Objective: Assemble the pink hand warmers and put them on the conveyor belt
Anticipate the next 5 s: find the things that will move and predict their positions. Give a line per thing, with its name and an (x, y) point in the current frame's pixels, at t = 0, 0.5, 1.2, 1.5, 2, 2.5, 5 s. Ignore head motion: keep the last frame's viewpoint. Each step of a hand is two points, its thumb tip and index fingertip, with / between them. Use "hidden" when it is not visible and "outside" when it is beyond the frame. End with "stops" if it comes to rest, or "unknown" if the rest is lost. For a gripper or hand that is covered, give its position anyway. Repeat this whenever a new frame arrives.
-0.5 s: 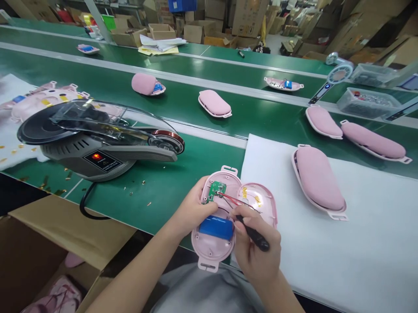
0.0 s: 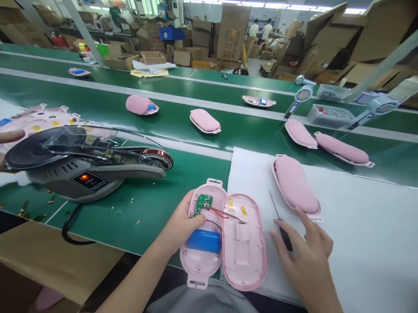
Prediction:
pink hand warmer: (222, 237) (223, 231) (228, 245) (227, 250) (232, 246) (231, 237) hidden
black-handled screwdriver: (283, 230) (301, 215) stops
left hand: (207, 219)/(208, 193) (212, 212)/(200, 191) (211, 220)/(225, 197) (217, 217)/(224, 208) (214, 217)/(225, 196) (217, 213)/(226, 205) unknown
right hand: (275, 235)/(275, 226) (239, 241)/(241, 240) (250, 288)/(252, 247) (248, 301)/(249, 253) (239, 273)/(249, 236) (240, 258)/(244, 227) unknown

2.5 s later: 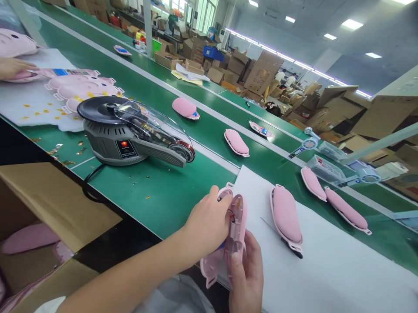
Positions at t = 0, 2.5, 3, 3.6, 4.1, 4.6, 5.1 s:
pink hand warmer: (230, 233) hidden hidden (245, 237) (228, 238) (229, 227) (230, 223)

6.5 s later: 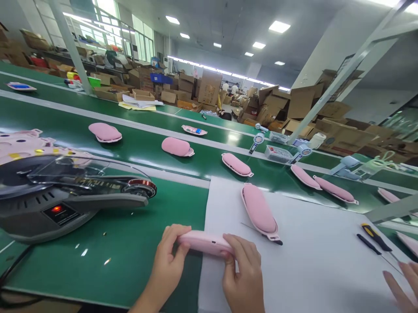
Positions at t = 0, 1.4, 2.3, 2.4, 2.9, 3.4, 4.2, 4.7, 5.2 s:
pink hand warmer: (206, 243) (228, 163) stops
pink hand warmer: (177, 147) (171, 131) (172, 222) (185, 245) (214, 287) (218, 297) (218, 279) (224, 285) (218, 301)
left hand: (187, 237)/(191, 233) (53, 90)/(79, 89) unknown
right hand: (229, 250)/(221, 239) (179, 147)/(182, 143) (180, 228)/(191, 201) (188, 254)/(198, 222) (230, 270)/(223, 249) (235, 259)/(210, 250) (245, 287)/(225, 291) (223, 262)/(212, 264) (214, 262)/(206, 265)

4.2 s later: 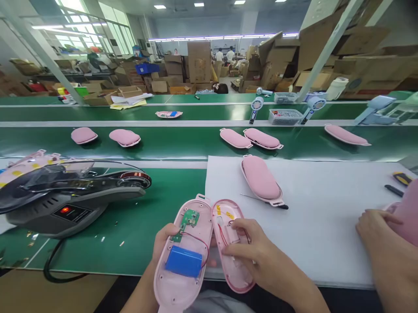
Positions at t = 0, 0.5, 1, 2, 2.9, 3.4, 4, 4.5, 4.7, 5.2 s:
pink hand warmer: (204, 250) (207, 255) (201, 263) (205, 259) (200, 254) (201, 253) (202, 259) (207, 261) (206, 255) (200, 250)
left hand: (183, 231)/(210, 229) (188, 244)/(211, 231) (190, 255)/(202, 211) (200, 251)/(202, 206) (191, 233)/(200, 212) (190, 233)/(200, 210) (193, 249)/(197, 207) (202, 251)/(199, 206) (194, 243)/(198, 204) (190, 233)/(180, 202)
right hand: (244, 252)/(223, 257) (215, 234)/(204, 237) (207, 235)/(199, 238) (207, 227)/(203, 234) (208, 216)/(204, 216) (218, 201)/(215, 203) (196, 229)/(199, 237) (201, 231)/(199, 240) (219, 224)/(222, 214) (224, 244)/(230, 217)

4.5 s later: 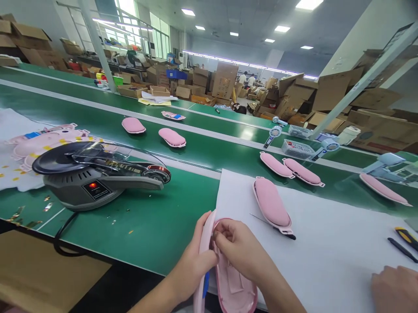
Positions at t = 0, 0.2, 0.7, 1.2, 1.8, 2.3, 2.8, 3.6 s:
pink hand warmer: (219, 267) (216, 262) (211, 256) (208, 248) (197, 258) (197, 257) (204, 257) (202, 258)
left hand: (215, 257)/(213, 213) (211, 246)/(212, 211) (204, 237)/(196, 204) (188, 230)/(198, 209) (185, 239)/(201, 214) (194, 239)/(202, 244) (194, 238)/(194, 203) (185, 240)/(188, 206)
right hand: (217, 236)/(214, 245) (233, 234)/(234, 226) (236, 255)/(241, 230) (215, 258)/(221, 227) (193, 283)/(210, 243) (205, 261)/(212, 232) (214, 256)/(216, 231) (211, 259)/(213, 232)

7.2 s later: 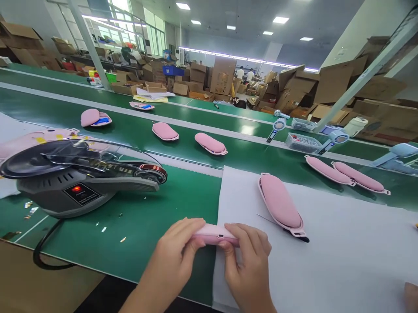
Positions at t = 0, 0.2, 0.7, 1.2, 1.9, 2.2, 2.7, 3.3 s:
left hand: (201, 235)/(209, 225) (196, 229)/(208, 225) (207, 233)/(215, 225) (207, 235)/(215, 224) (207, 237)/(215, 225) (208, 236)/(215, 224) (208, 236)/(217, 228) (193, 224)/(201, 220)
right hand: (229, 238)/(225, 229) (232, 237)/(226, 230) (229, 235)/(227, 224) (229, 238)/(226, 224) (229, 240)/(225, 226) (231, 239)/(224, 225) (233, 239)/(225, 228) (227, 228)/(223, 222)

